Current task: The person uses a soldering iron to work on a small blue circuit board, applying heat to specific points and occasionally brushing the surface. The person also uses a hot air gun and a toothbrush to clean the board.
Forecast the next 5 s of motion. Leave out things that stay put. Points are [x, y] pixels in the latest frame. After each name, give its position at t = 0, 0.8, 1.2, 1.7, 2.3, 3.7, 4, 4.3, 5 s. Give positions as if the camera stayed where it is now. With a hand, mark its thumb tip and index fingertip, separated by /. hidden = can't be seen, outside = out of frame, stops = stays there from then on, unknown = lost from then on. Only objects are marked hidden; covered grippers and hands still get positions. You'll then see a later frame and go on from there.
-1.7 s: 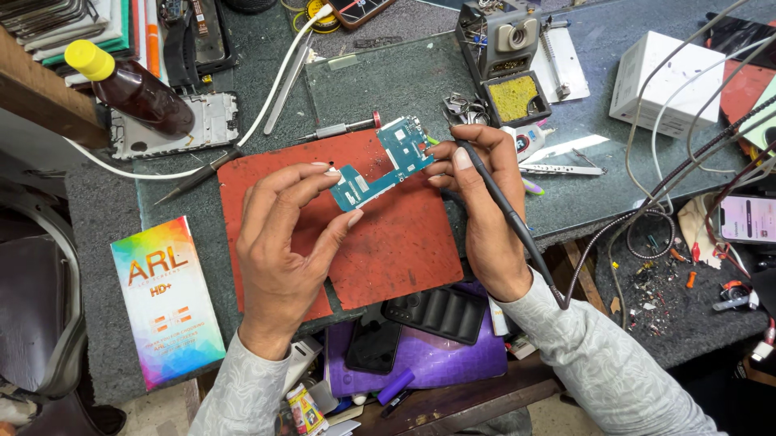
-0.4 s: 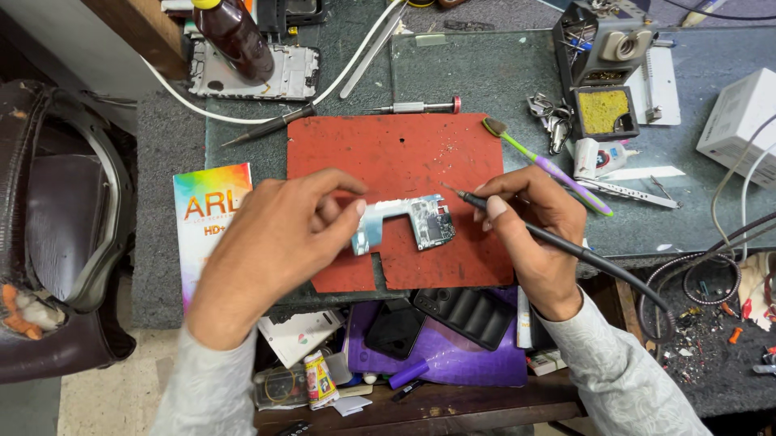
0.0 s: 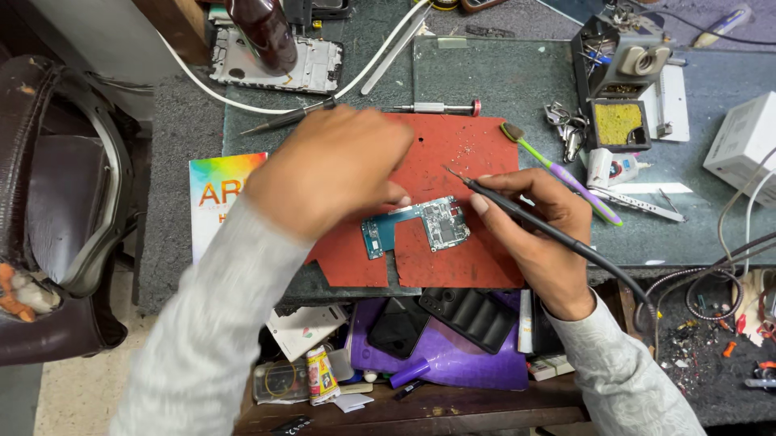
black soldering iron: [521, 214] [547, 258] [547, 246] [547, 252] [534, 256] [543, 251] [724, 120] [717, 60] [685, 60]
left hand: [407, 202]/[387, 158] [413, 209]/[411, 142] [420, 196]/[403, 159] [430, 208]/[420, 145] [431, 204]/[418, 166] [442, 195]/[420, 166] [453, 184]/[421, 160] [454, 169]/[428, 156] [454, 163]/[425, 152]
right hand: [479, 204]/[485, 187] [494, 228]/[499, 221] [496, 226]/[499, 218] [490, 232]/[501, 223] [484, 233]/[492, 223] [496, 222]/[504, 216] [705, 101]/[696, 94] [693, 31]/[696, 34] outside

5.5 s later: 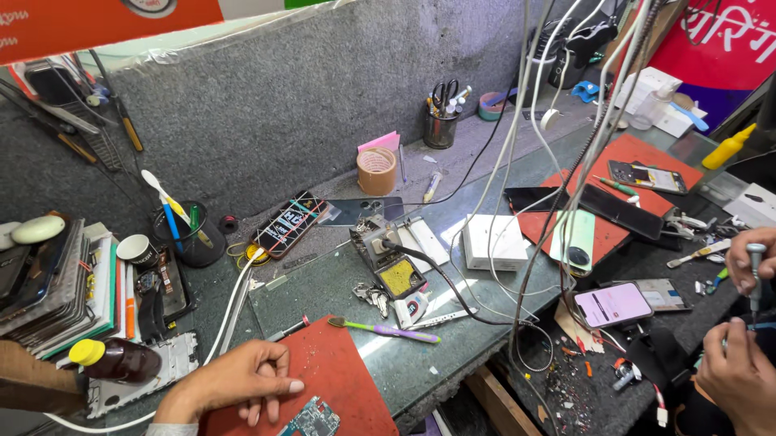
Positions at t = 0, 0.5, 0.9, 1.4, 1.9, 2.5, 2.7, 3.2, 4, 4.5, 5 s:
black hot air gun: hidden hidden hidden hidden hidden [297, 420] outside [155, 420] [234, 367] [221, 377] [211, 381]
green and purple toothbrush: [384, 329] [384, 329] [384, 329] [384, 329] [384, 329] [384, 329] [384, 329] [384, 329] [383, 324] [375, 326] [359, 372]
left hand: [298, 383]/[276, 386] [295, 385]/[274, 390] [293, 385]/[272, 390] [292, 386]/[271, 390] [288, 382]/[270, 393] outside outside [224, 399]/[215, 402] [205, 337]/[255, 338] [194, 349]/[246, 342] [175, 347]/[237, 346]
right hand: [715, 344]/[724, 329] [708, 352]/[710, 341] [707, 354]/[712, 346] [697, 357]/[705, 345] [705, 337]/[704, 319] [439, 403]/[381, 369] outside [231, 412]/[201, 403] [368, 328]/[366, 323] [359, 336]/[350, 323] [341, 378]/[344, 368]

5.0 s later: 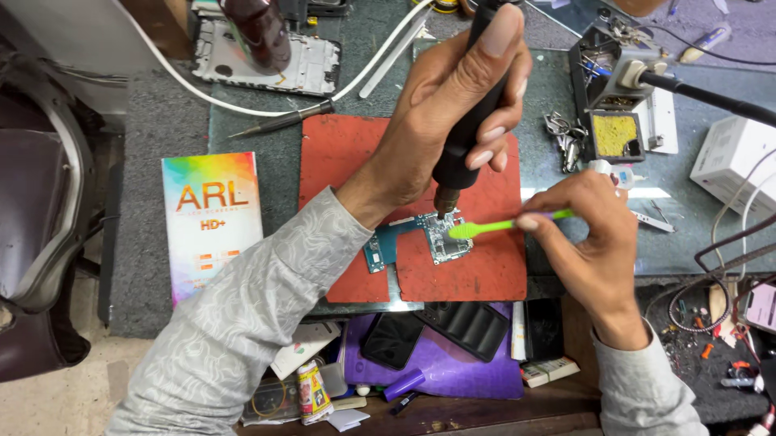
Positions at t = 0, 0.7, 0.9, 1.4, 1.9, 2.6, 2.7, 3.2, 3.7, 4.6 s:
black hot air gun: [467, 127] [485, 125] [489, 122] [497, 127] stops
green and purple toothbrush: [533, 220] [519, 231] [521, 225] [528, 222] [521, 224] [526, 228] [514, 242] [521, 226] [515, 227] [515, 235]
left hand: [486, 31]/[508, 99] [507, 38]/[519, 108] [507, 38]/[517, 107] [514, 53]/[522, 114] [509, 55]/[514, 119] [507, 61]/[514, 123] [508, 61]/[516, 123] [515, 64]/[516, 124] [512, 62]/[520, 118] [513, 63]/[518, 126]
right hand: [523, 216]/[534, 207] [523, 243]/[521, 218] [529, 227]/[524, 213] [527, 229]/[529, 220] [521, 233]/[525, 225] [531, 236]/[534, 229] [529, 236]/[533, 229] [528, 231]/[537, 226] [523, 232]/[532, 226] [531, 239]/[540, 232]

